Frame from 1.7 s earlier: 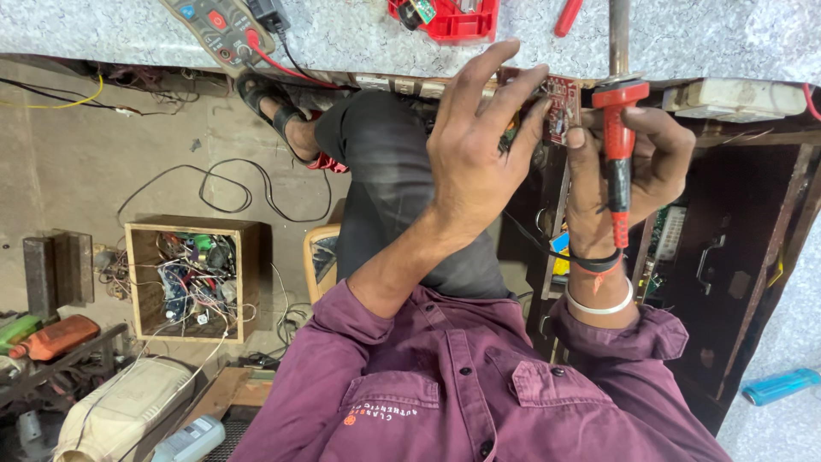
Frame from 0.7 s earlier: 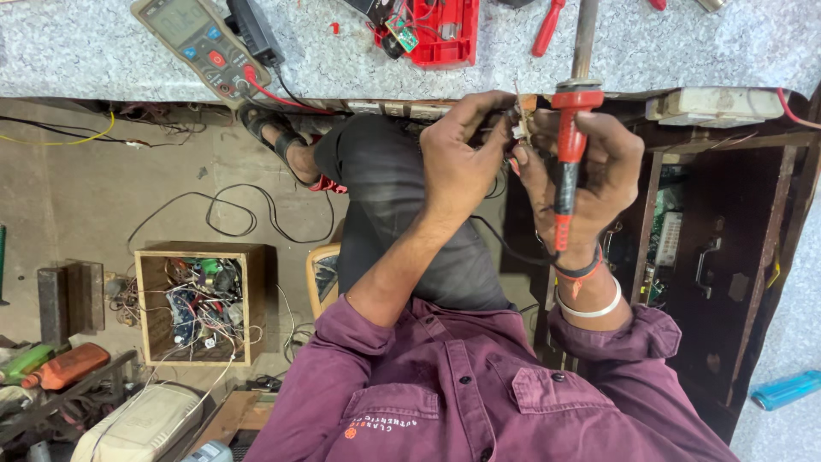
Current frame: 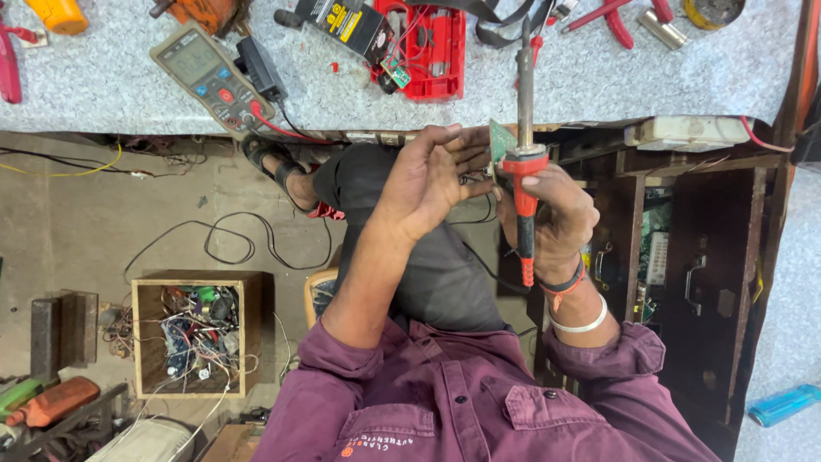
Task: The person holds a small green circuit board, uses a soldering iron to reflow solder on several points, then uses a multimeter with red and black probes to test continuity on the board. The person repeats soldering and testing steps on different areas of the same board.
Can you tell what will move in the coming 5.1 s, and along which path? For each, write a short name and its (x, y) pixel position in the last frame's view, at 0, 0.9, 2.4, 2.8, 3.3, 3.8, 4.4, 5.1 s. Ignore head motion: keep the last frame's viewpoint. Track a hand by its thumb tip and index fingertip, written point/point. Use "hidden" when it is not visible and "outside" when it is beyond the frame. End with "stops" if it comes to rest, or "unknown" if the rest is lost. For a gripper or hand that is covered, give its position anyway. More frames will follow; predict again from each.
green circuit board: (500, 144) (512, 158) (452, 154) (447, 161) (451, 161) (452, 158) (448, 153) (451, 148)
red-handled soldering iron: (525, 176) (575, 169) (582, 180) (532, 194) (515, 174) (516, 164) (499, 174) (528, 184)
left hand: (452, 129)/(490, 133) (494, 151)/(498, 145) (436, 138)/(440, 124) (415, 155)/(421, 137) (421, 158)/(423, 139) (424, 158)/(423, 136) (418, 151)/(425, 124) (419, 140)/(422, 119)
right hand: (496, 185)/(534, 176) (533, 170)/(582, 177) (617, 201)/(621, 173) (597, 214)/(589, 200) (583, 189)/(573, 183) (591, 159)/(569, 169) (568, 195)/(564, 178) (594, 204)/(595, 175)

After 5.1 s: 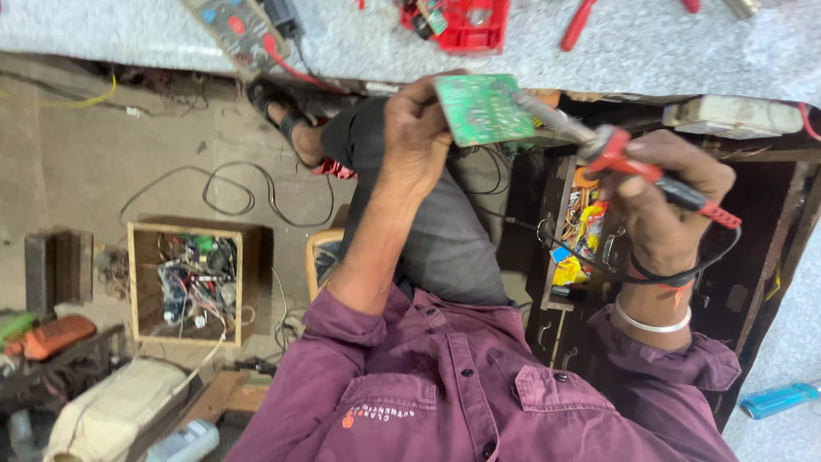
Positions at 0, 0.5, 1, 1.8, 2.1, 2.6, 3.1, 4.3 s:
red-handled soldering iron: (613, 154) outside outside outside outside outside hidden hidden
grey digital multimeter: (235, 26) (235, 26) (235, 26) (235, 26) (235, 26) (235, 26) (235, 26) (25, 37)
black power adapter: (282, 15) (282, 15) (282, 15) (282, 15) (282, 15) (282, 15) (282, 15) (416, 129)
right hand: (639, 184)/(644, 153) outside outside (513, 82)/(524, 74) outside outside (422, 156)/(424, 149) (352, 149)/(382, 78)

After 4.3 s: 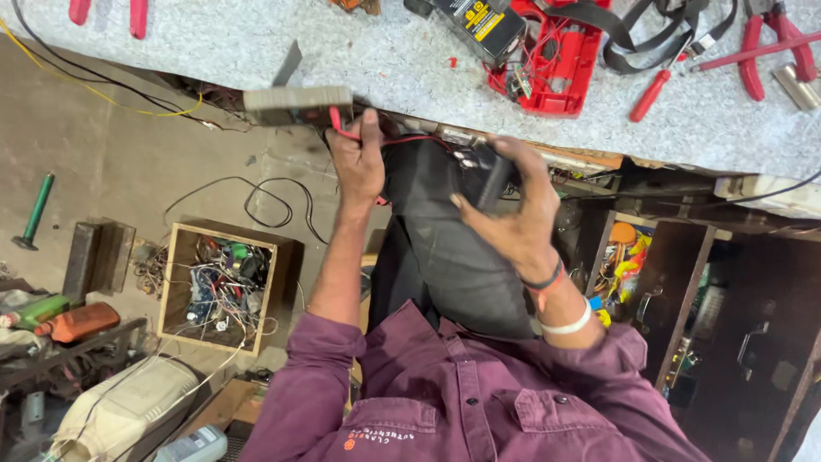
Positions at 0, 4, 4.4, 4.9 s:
grey digital multimeter: (298, 103) hidden (313, 48) (313, 48)
right hand: (455, 194)/(500, 141) (469, 210)/(468, 193) (455, 218)/(451, 206) (393, 201)/(405, 160)

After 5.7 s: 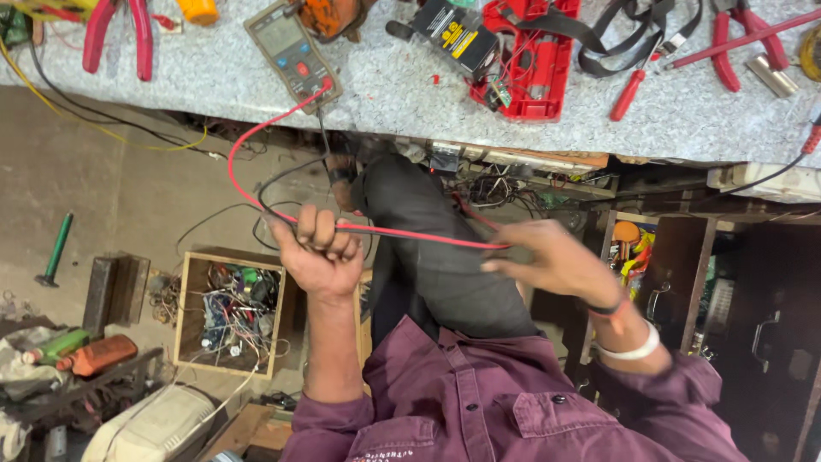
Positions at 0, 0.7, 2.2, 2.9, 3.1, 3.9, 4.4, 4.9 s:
red multimeter probe with lead: (494, 231) (549, 237) (384, 215) (375, 211) (397, 232) (434, 225) (432, 220) (423, 223)
black multimeter probe with lead: (494, 246) (524, 267) (560, 191) (386, 252) (414, 282) (444, 221) (439, 219) hidden
thin black cable with barrel plug: hidden hidden hidden hidden hidden (508, 218) (513, 210) (460, 218)
left hand: (271, 219)/(310, 242) (345, 203)/(335, 198) (390, 216)/(409, 192) (351, 219)/(372, 226) (404, 232)/(412, 240) (470, 216)/(454, 216) (461, 212)/(451, 216) (457, 227)/(459, 227)
right hand: (486, 270)/(492, 253) (547, 272)/(538, 261) (557, 209)/(554, 188) (461, 188)/(464, 166) (438, 184)/(441, 168) (554, 229)/(558, 211) (733, 196)/(751, 185) (612, 299)/(637, 273)

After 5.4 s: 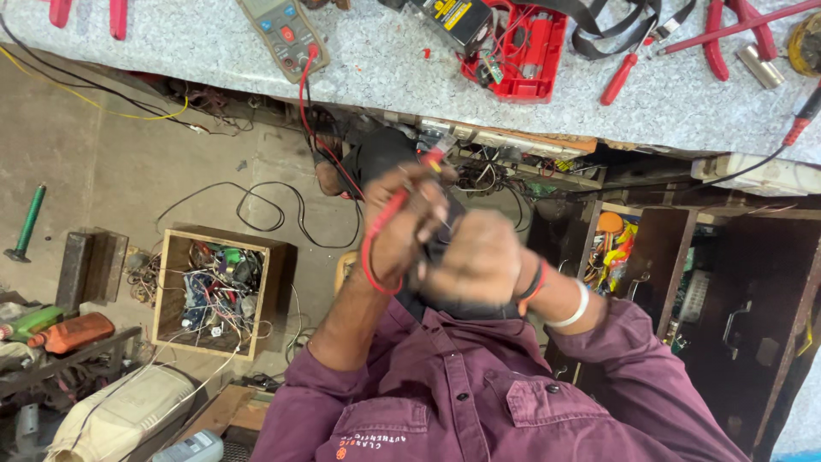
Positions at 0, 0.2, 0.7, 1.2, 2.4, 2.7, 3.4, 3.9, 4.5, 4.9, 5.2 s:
red multimeter probe with lead: (400, 199) (368, 156) (430, 98) (458, 82) (441, 111) (402, 99) (433, 78) (441, 77) (444, 70) stops
black multimeter probe with lead: hidden hidden (459, 82) (476, 86) (463, 133) (610, 100) outside outside outside stops
thin black cable with barrel plug: (436, 162) (388, 115) (480, 68) (493, 68) (489, 82) stops
tiny charging socket board: (489, 69) (489, 69) (501, 46) (504, 44) (505, 60) stops
left hand: (432, 182)/(442, 169) (395, 129)/(396, 106) (468, 83)/(460, 67) (493, 75)/(485, 59) (410, 113)/(443, 60) (415, 88)/(406, 69) (458, 66)/(445, 55) (468, 58)/(456, 51) (468, 53)/(454, 44) stops
right hand: (431, 258)/(432, 252) (486, 137)/(507, 104) (498, 66)/(521, 44) (505, 63)/(524, 37) (467, 179)/(448, 166) (621, 98)/(605, 79) outside/(565, 2) outside outside stops

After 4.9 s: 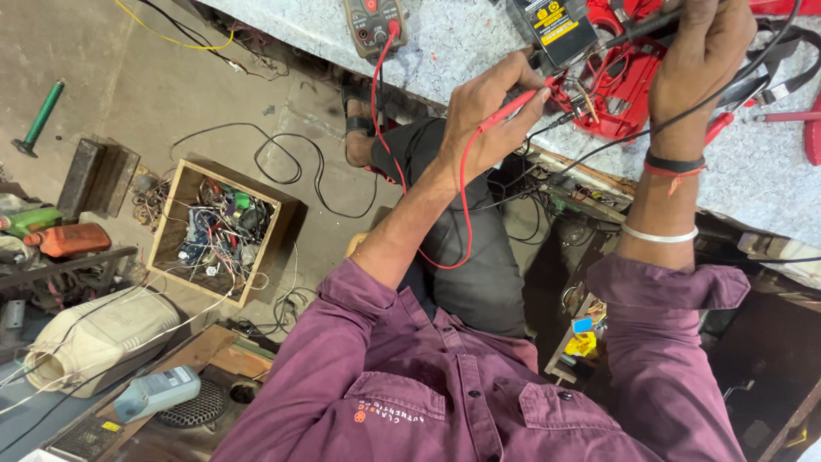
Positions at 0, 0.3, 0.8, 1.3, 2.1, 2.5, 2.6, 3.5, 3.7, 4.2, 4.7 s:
red multimeter probe with lead: (514, 105) (513, 105) (512, 106) (506, 111) (502, 107) (505, 101) (507, 99) (506, 98) (505, 100) (506, 103) (494, 108)
black multimeter probe with lead: (653, 24) (654, 24) (653, 26) (639, 35) hidden hidden hidden (718, 97) (712, 109) stops
left hand: (545, 96)/(534, 80) (544, 96)/(533, 82) (544, 95)/(533, 83) (542, 96)/(528, 85) (541, 97)/(527, 88) (543, 88)/(528, 79) (544, 88)/(528, 77) (543, 90)/(528, 79) (540, 91)/(526, 82) (543, 94)/(528, 83) (530, 88)/(525, 74)
right hand: outside/(678, 16) outside/(675, 20) outside/(676, 17) (693, 5)/(692, 26) unknown

